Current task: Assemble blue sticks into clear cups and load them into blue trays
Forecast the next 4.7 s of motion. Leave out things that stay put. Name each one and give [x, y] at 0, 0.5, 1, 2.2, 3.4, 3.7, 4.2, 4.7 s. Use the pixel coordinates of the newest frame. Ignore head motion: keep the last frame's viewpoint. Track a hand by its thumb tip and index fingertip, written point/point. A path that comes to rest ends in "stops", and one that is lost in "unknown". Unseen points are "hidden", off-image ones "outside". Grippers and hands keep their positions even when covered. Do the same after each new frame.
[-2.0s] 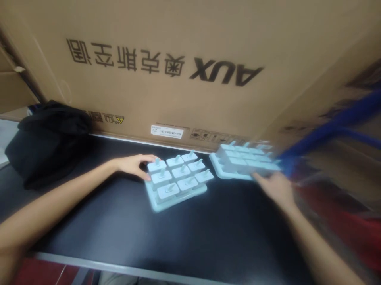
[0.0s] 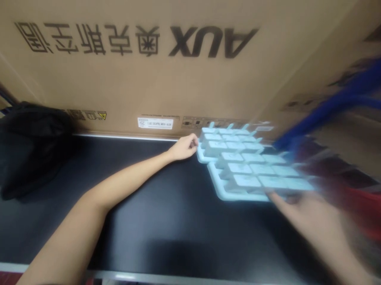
light blue mold tray: [259, 177] [256, 178] [249, 181] stops
clear plastic cup: [295, 192] [291, 192] hidden [171, 157] [155, 158] [155, 157] [156, 157] [157, 153]
light blue popsicle stick: hidden [305, 179] hidden [134, 150] stops
light blue cup lid: hidden [294, 182] hidden [167, 156] [150, 156] [149, 155] [147, 155] [149, 152]
left hand: [194, 148]/[197, 145] [200, 164]/[201, 158] [196, 157]/[198, 155] [146, 157]/[149, 156] [144, 156]/[148, 153] [144, 157]/[149, 154] [140, 153]/[142, 155] [143, 154]/[147, 152]

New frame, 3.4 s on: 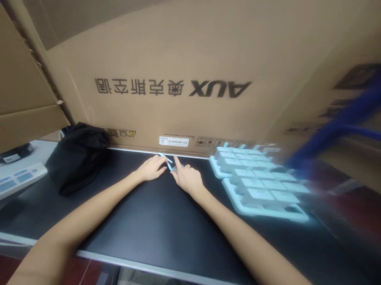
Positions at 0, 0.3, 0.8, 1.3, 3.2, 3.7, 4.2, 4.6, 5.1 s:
clear plastic cup: [176, 169] [175, 169] [176, 169] [178, 166] [197, 159] stops
clear plastic cup: [281, 203] [281, 203] [281, 203] [281, 203] hidden hidden hidden [184, 166] [180, 160]
light blue cup lid: [171, 168] [170, 167] [168, 167] [170, 165] [170, 161] stops
light blue cup lid: [285, 195] [285, 195] [285, 195] [285, 195] hidden hidden hidden [178, 165] [175, 159]
left hand: [166, 168]/[168, 165] [166, 168]/[169, 166] [162, 164]/[163, 167] [164, 166]/[168, 164] [165, 166]/[167, 163] [167, 164]/[160, 170] [162, 157]/[160, 157] [164, 157]/[165, 155] [164, 162]/[162, 161]

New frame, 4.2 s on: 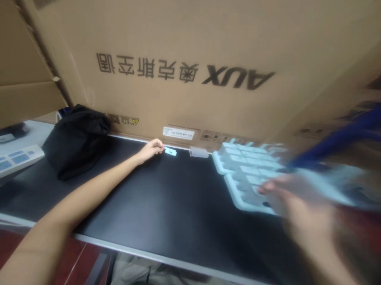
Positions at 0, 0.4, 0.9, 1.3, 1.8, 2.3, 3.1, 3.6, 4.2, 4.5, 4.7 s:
clear plastic cup: hidden [188, 158] [185, 152] [178, 154] [203, 164] [197, 160] [203, 160] stops
clear plastic cup: [262, 199] [262, 199] [262, 199] [262, 199] [262, 199] [262, 199] [262, 199] [262, 199] [261, 198] [254, 216] [204, 196]
light blue popsicle stick: hidden [176, 153] [168, 156] [165, 156] [169, 158] [170, 156] [172, 156] [174, 156] stops
light blue cup lid: hidden [182, 157] [179, 151] [172, 153] [173, 150] [174, 156] stops
light blue cup lid: [266, 192] [266, 192] [266, 192] [266, 192] [266, 192] [266, 192] [266, 192] [266, 192] [275, 193] [230, 190] [201, 188]
left hand: [165, 148]/[163, 148] [168, 148]/[168, 146] [166, 153]/[165, 151] [163, 156]/[164, 148] [169, 160]/[173, 155] [170, 160]/[171, 155] [169, 159]/[171, 155] [169, 159]/[171, 155] [168, 157]/[170, 154] [185, 161]/[184, 161] [207, 175]/[205, 172]

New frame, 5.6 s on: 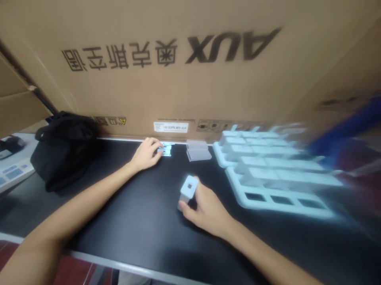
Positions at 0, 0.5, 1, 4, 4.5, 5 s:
clear plastic cup: [186, 198] [191, 191] [191, 187] [200, 139] stops
clear plastic cup: [310, 185] [310, 185] [310, 185] hidden [206, 144] [173, 137]
light blue cup lid: [189, 186] [184, 187] [167, 151] [165, 148] [165, 148] hidden
light blue popsicle stick: [335, 173] hidden hidden hidden [194, 127] [162, 145]
light blue cup lid: [321, 179] [321, 179] [321, 179] hidden [201, 136] [166, 136]
left hand: [162, 150]/[162, 148] [191, 197]/[193, 181] [163, 153]/[167, 154] [166, 159]/[169, 161] [162, 152]/[161, 143] [164, 152]/[162, 140]
right hand: [183, 202]/[187, 196] [185, 194]/[188, 186] [180, 192]/[188, 178] unknown

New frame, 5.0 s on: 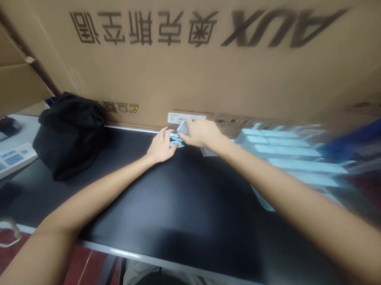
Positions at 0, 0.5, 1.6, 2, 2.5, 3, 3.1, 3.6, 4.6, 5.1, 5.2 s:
clear plastic cup: [210, 152] [210, 152] [210, 152] [210, 152] [210, 152] [222, 148] [220, 147] [231, 151] [219, 156] [232, 154] [231, 157]
clear plastic cup: [207, 133] [207, 133] [207, 133] [207, 133] [207, 133] [213, 133] [212, 134] [217, 135] [193, 148] [204, 135] [202, 137]
clear plastic cup: [186, 129] [214, 143] [214, 142] [214, 142] [219, 140] [223, 142] [222, 142] [229, 144] [205, 148] [214, 144] [215, 147]
light blue popsicle stick: [174, 137] [178, 141] [166, 138] hidden hidden hidden hidden hidden hidden hidden hidden
light blue cup lid: [180, 128] [175, 145] hidden hidden hidden hidden hidden hidden hidden hidden hidden
left hand: [175, 144]/[173, 132] [180, 148]/[178, 140] [196, 149]/[198, 143] [201, 146]/[206, 139] [206, 146]/[209, 142] [214, 143]/[217, 141] [215, 139]/[219, 139] [224, 144]/[227, 142] [205, 141]/[212, 148] [204, 145]/[214, 149] [204, 148]/[217, 148]
right hand: [178, 135]/[186, 125] [217, 152]/[209, 139] [318, 182]/[363, 183] [320, 183]/[339, 184] [314, 182]/[336, 184] [315, 181]/[323, 179] [315, 181]/[323, 179] [316, 179]/[320, 179] [317, 180]/[329, 184] stops

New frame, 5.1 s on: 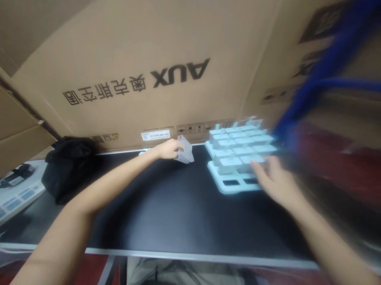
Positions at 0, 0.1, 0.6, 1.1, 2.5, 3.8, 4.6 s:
clear plastic cup: [183, 157] [184, 159] [178, 160] [178, 160] [178, 160] [178, 167] [179, 156]
clear plastic cup: [186, 146] [185, 147] [181, 147] [175, 149] [182, 147] [181, 150] [178, 149]
clear plastic cup: [185, 151] [188, 154] [186, 155] [178, 156] hidden hidden [185, 143]
left hand: [174, 154]/[184, 156] [176, 156]/[187, 154] [180, 160]/[185, 157] [175, 162]/[181, 157] [170, 156]/[176, 153] [172, 156]/[175, 155] [173, 158]/[170, 148]
right hand: [250, 163]/[261, 165] [249, 163]/[260, 164] [237, 163]/[240, 156] [177, 169]/[171, 143] unknown

